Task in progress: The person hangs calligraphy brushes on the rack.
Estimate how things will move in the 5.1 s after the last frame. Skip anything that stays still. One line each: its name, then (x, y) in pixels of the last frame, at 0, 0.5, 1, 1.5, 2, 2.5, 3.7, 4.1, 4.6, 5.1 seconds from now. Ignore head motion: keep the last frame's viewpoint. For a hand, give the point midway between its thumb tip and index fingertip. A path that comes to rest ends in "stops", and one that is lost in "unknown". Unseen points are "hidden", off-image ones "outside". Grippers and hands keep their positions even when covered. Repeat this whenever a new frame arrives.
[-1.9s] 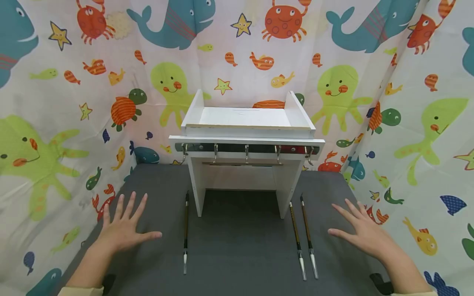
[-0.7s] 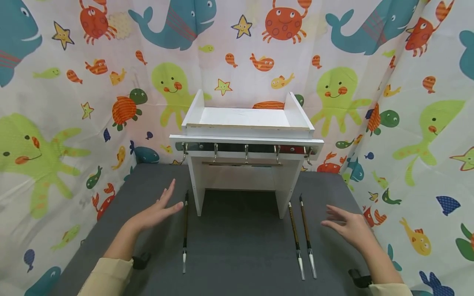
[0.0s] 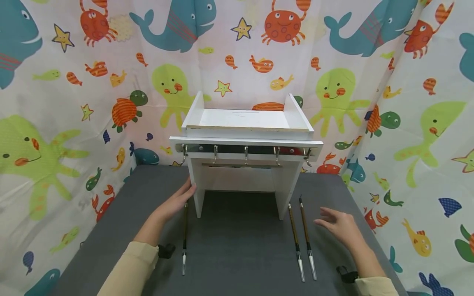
brown calligraphy brush: (307, 237) (307, 237) (307, 237) (307, 237) (305, 236) (307, 236) (316, 213) (315, 210) (311, 205) (298, 208)
right hand: (317, 214) (312, 213) (309, 215) (306, 218) (304, 222) (307, 220) (315, 198) (314, 195) (309, 194) (297, 198)

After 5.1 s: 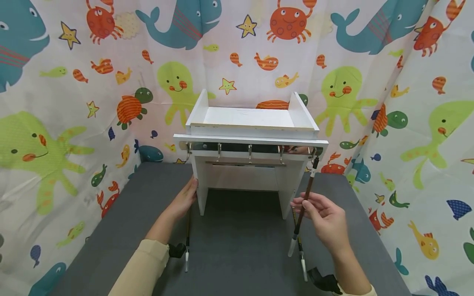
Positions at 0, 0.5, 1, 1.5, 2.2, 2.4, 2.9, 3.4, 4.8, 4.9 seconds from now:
brown calligraphy brush: (303, 208) (287, 214) (280, 220) (277, 219) (276, 213) (276, 211) (276, 197) stops
right hand: (301, 198) (285, 205) (278, 209) (275, 207) (273, 202) (273, 201) (278, 197) (294, 198) (302, 211) (300, 213)

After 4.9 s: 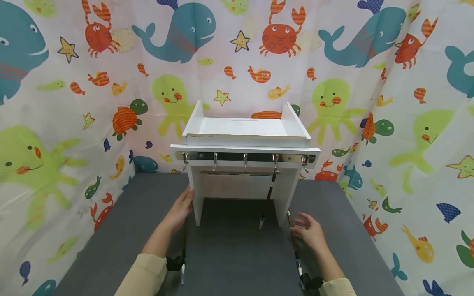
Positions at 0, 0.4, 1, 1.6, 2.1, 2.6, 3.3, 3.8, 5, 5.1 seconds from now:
brown calligraphy brush: (295, 250) (295, 250) (296, 246) (300, 240) (302, 228) (303, 223) (309, 214) (305, 213) (265, 220) (263, 220)
right hand: (295, 219) (294, 225) (297, 228) (298, 225) (301, 213) (302, 208) (308, 201) (301, 204) (260, 212) (258, 213)

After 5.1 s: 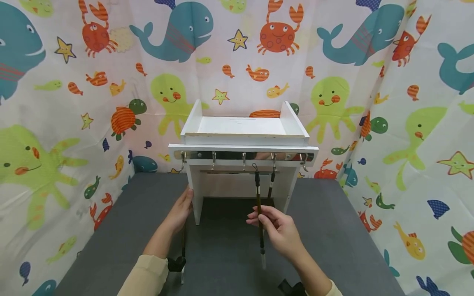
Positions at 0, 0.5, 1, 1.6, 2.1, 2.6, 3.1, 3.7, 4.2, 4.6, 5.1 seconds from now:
brown calligraphy brush: (260, 220) (253, 224) (253, 222) (248, 212) (240, 201) stops
right hand: (257, 212) (250, 214) (248, 214) (248, 206) (255, 206) (296, 188) (298, 184) (291, 187) stops

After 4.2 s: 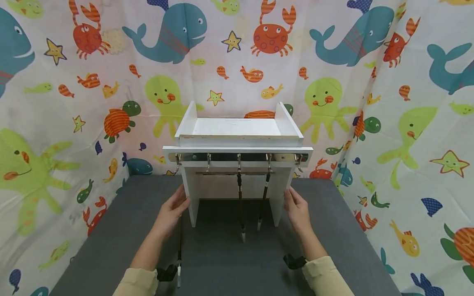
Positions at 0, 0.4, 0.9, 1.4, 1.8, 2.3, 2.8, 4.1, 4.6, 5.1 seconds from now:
dark brown calligraphy brush: (180, 243) (180, 243) (180, 243) (180, 243) (179, 241) (176, 238) (173, 232) (165, 211) (169, 202) (185, 206)
left hand: (189, 190) (180, 201) (179, 213) (183, 226) (183, 228) (180, 228) (177, 222) (169, 201) (177, 198) (192, 203)

